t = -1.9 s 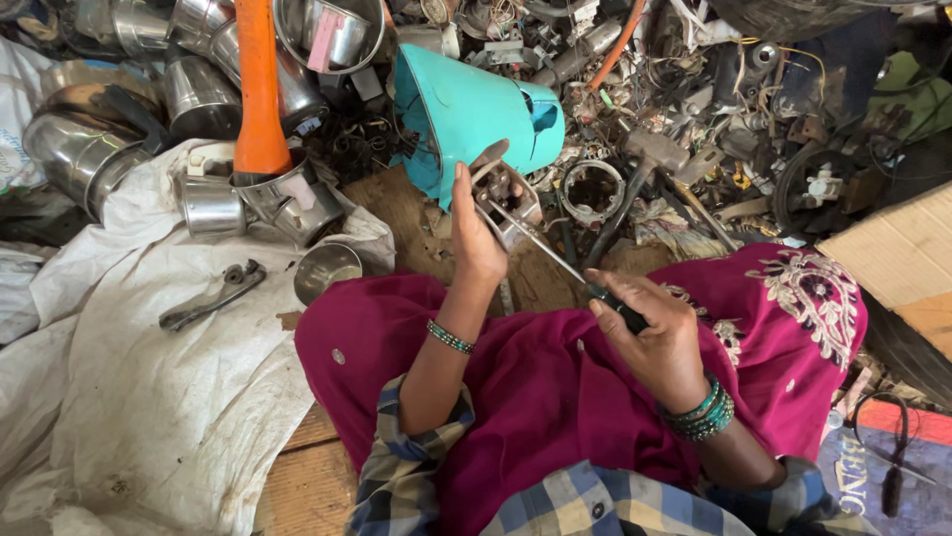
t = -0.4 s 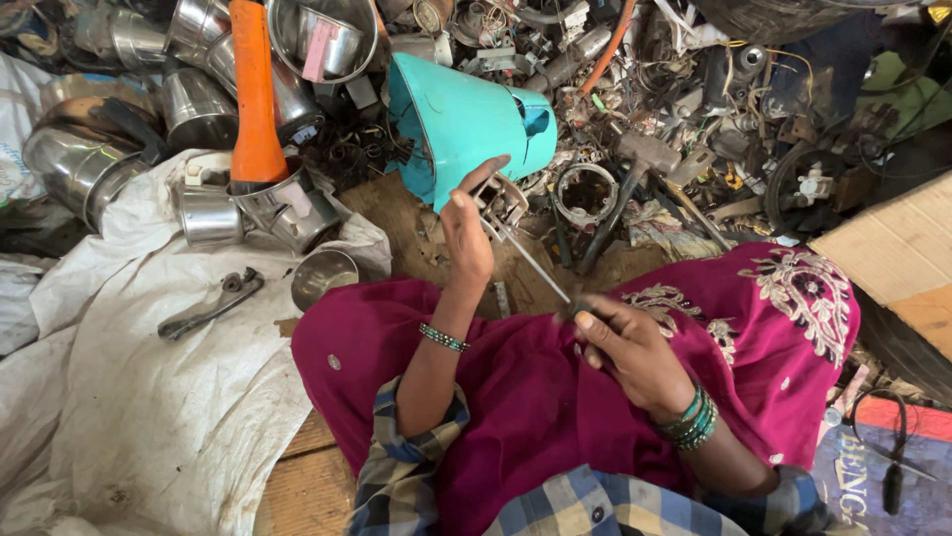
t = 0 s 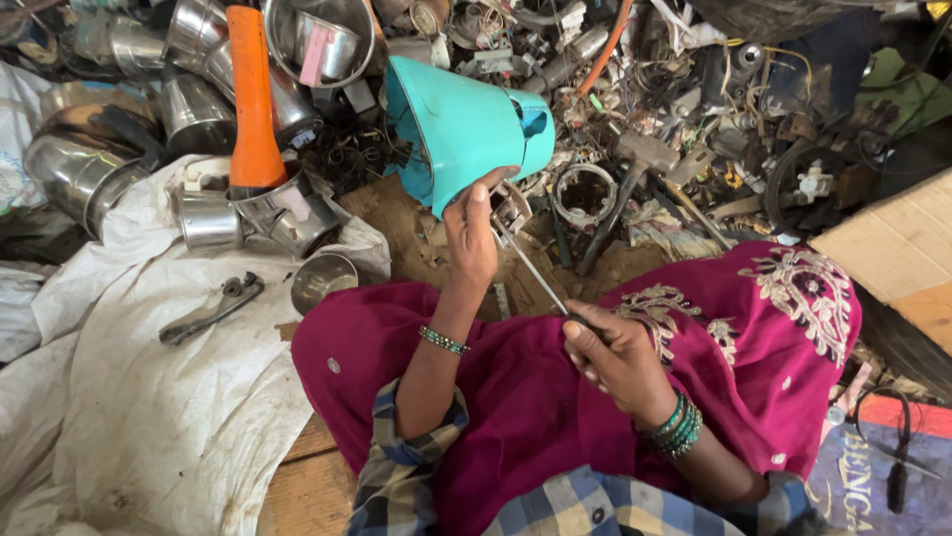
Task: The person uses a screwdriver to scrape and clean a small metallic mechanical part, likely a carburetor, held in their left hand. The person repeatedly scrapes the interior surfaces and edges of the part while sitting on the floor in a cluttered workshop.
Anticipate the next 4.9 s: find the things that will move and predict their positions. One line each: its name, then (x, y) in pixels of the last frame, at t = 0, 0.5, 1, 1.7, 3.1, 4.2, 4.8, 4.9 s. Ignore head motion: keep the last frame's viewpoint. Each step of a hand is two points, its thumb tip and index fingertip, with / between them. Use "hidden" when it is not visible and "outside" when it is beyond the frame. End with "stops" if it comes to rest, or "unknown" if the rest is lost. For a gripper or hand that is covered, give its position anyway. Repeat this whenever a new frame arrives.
screwdriver with dark green handle: (556, 299) (556, 291) (561, 293) (557, 296) (550, 275) (556, 279) (553, 295) (553, 296)
left hand: (478, 185)/(511, 171) (475, 183)/(508, 168) (467, 189)/(504, 170) (475, 188)/(512, 172) (452, 186)/(491, 169) (457, 177)/(506, 169) (476, 195)/(510, 177) (476, 192)/(509, 179)
right hand: (573, 331)/(559, 307) (565, 327)/(573, 294) (590, 317)/(570, 299) (569, 330)/(556, 294) (579, 317)/(571, 253) (580, 320)/(576, 284) (587, 311)/(558, 324) (586, 316)/(563, 330)

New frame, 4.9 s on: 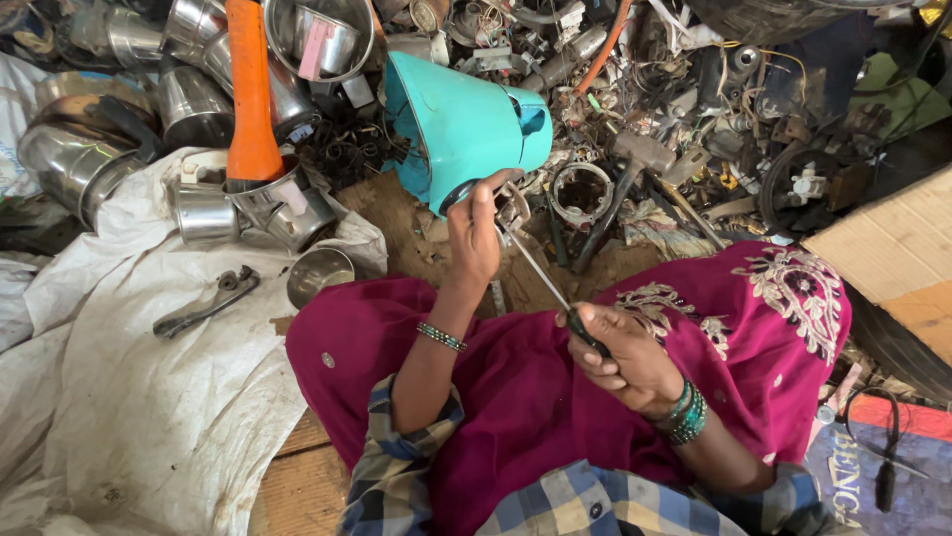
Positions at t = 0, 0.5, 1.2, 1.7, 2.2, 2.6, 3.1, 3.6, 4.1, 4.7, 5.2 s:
small metal mechanical part: (506, 205) (497, 199) (479, 204) (491, 210) (492, 208) (493, 208) (496, 210) (498, 211) (484, 205) (472, 197) (486, 194)
screwdriver with dark green handle: (556, 292) (552, 280) (586, 253) (561, 272) (560, 270) (561, 271) (560, 274) (553, 280) (549, 260) (632, 194) (557, 210)
left hand: (481, 186)/(513, 175) (473, 173)/(498, 160) (439, 169)/(479, 156) (454, 173)/(493, 164) (455, 172)/(499, 166) (455, 170)/(485, 165) (459, 174)/(505, 167) (467, 176)/(510, 173) (452, 171)/(493, 166) (408, 167)/(462, 145) (420, 172)/(455, 144)
right hand: (589, 312)/(566, 326) (564, 308)/(560, 286) (598, 290)/(599, 254) (591, 308)/(575, 285) (600, 301)/(576, 285) (597, 303)/(576, 283) (597, 307)/(573, 291) (575, 313)/(554, 297) (564, 298)/(567, 265) (606, 242)/(619, 236) (535, 246)/(536, 219)

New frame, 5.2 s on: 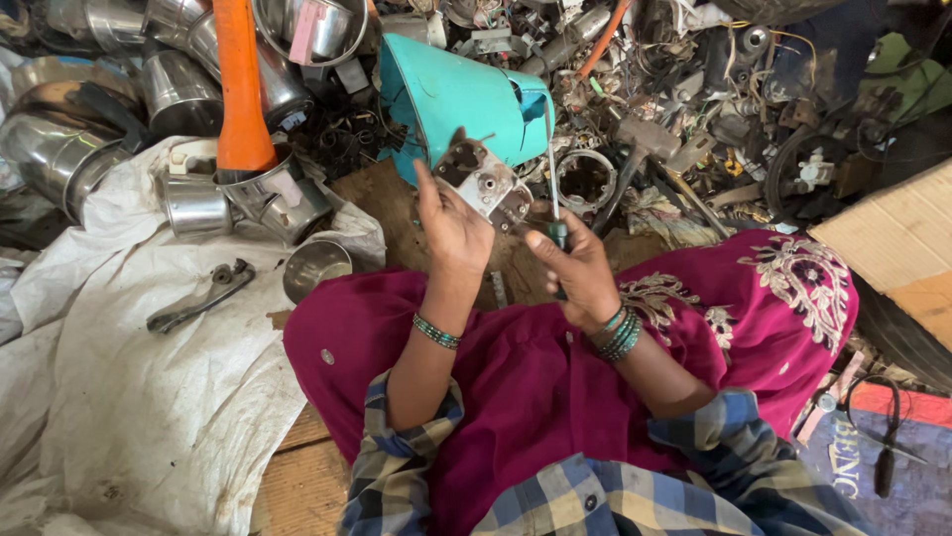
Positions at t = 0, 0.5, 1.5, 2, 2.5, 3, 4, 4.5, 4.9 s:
small metal mechanical part: (482, 185) (579, 211) (488, 195) (494, 197) (493, 200) (496, 198) (488, 199) stops
screwdriver with dark green handle: (555, 201) (655, 151) (597, 251) (574, 258) (573, 261) (573, 261) (569, 238) (569, 258) (566, 252)
left hand: (414, 163)/(449, 133) (524, 213)/(540, 157) (439, 150)/(488, 155) (451, 169)/(460, 152) (453, 164)/(487, 160) (462, 169)/(498, 162) (451, 160)/(498, 167) (444, 155)/(478, 159) (448, 159)/(479, 157)
right hand: (533, 238)/(533, 210) (626, 202)/(630, 167) (618, 296)/(616, 257) (596, 302)/(591, 267) (595, 304)/(590, 270) (592, 304)/(594, 265) (595, 272)/(594, 239) (594, 303)/(598, 268) (589, 295)/(592, 261)

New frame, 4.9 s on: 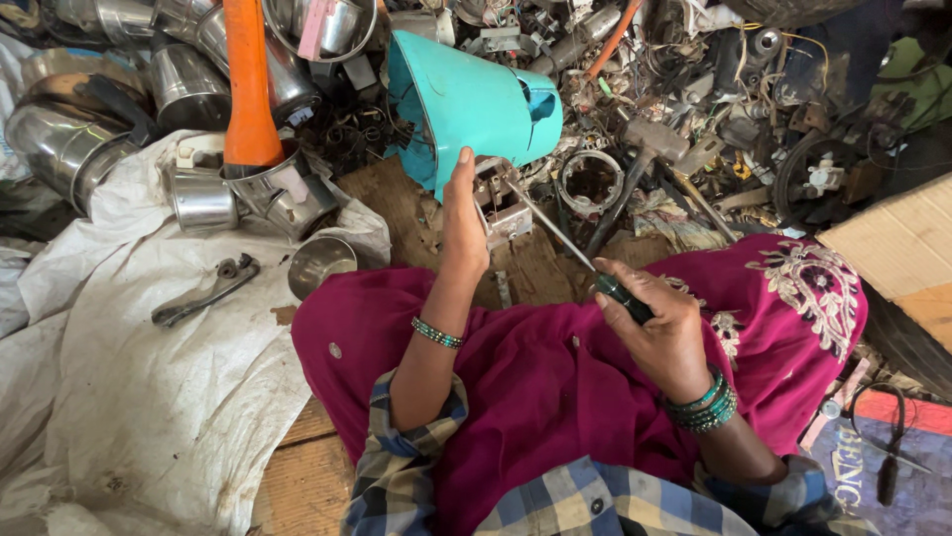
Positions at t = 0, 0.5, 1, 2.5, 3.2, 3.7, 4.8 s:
screwdriver with dark green handle: (579, 253) (577, 253) (576, 257) (564, 265) (565, 263) (590, 248) (568, 273)
left hand: (462, 156)/(492, 154) (464, 157)/(497, 155) (466, 158)/(502, 158) (484, 164)/(504, 161) (488, 174)/(499, 169) (486, 165)/(512, 161) (484, 162)/(517, 159)
right hand: (601, 297)/(606, 263) (598, 299)/(605, 265) (595, 305)/(600, 270) (598, 295)/(575, 284) (591, 291)/(571, 277) (611, 279)/(616, 251) (585, 314)/(586, 278)

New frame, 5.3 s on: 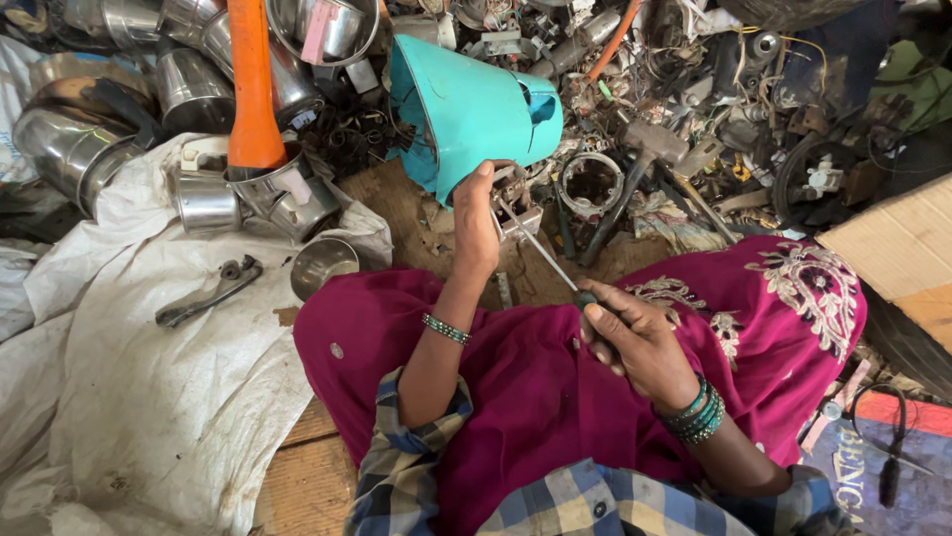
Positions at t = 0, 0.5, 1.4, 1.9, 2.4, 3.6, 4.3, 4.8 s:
screwdriver with dark green handle: (565, 277) (560, 281) (560, 273) (596, 254) (576, 268) (570, 266) (574, 267) (572, 255)
right hand: (597, 312)/(579, 287) (599, 315)/(575, 299) (574, 312)/(577, 271) (613, 293)/(618, 257) (594, 306)/(591, 271) (588, 308)/(586, 270) (589, 305)/(588, 268) (591, 292)/(583, 251)

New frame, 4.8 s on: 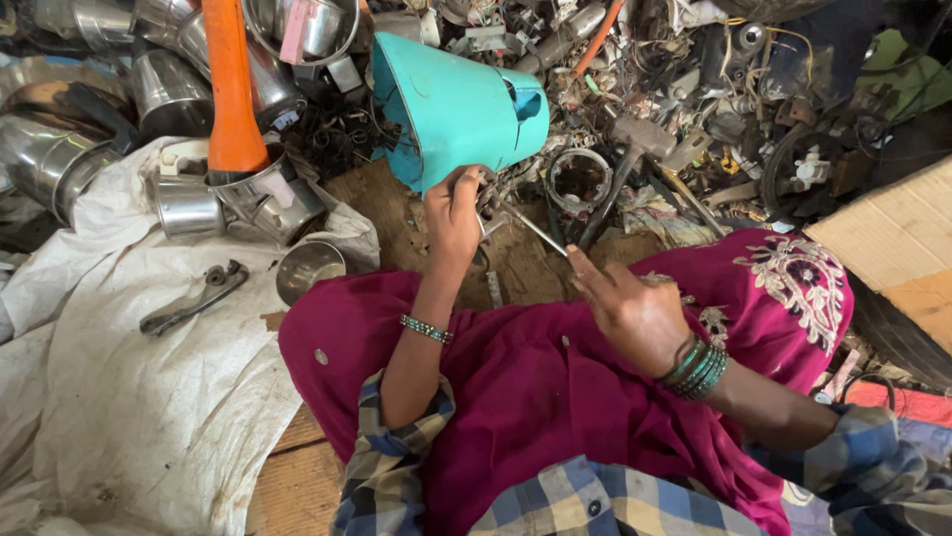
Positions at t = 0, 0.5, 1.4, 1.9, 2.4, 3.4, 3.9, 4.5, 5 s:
screwdriver with dark green handle: (562, 250) (595, 240) (562, 258) (561, 274) (556, 260) (555, 270) stops
right hand: (583, 288)/(573, 247) (607, 268)/(614, 239) (580, 297)/(583, 264) (582, 305)/(562, 286) (567, 291)/(571, 269) (581, 313)/(578, 275) stops

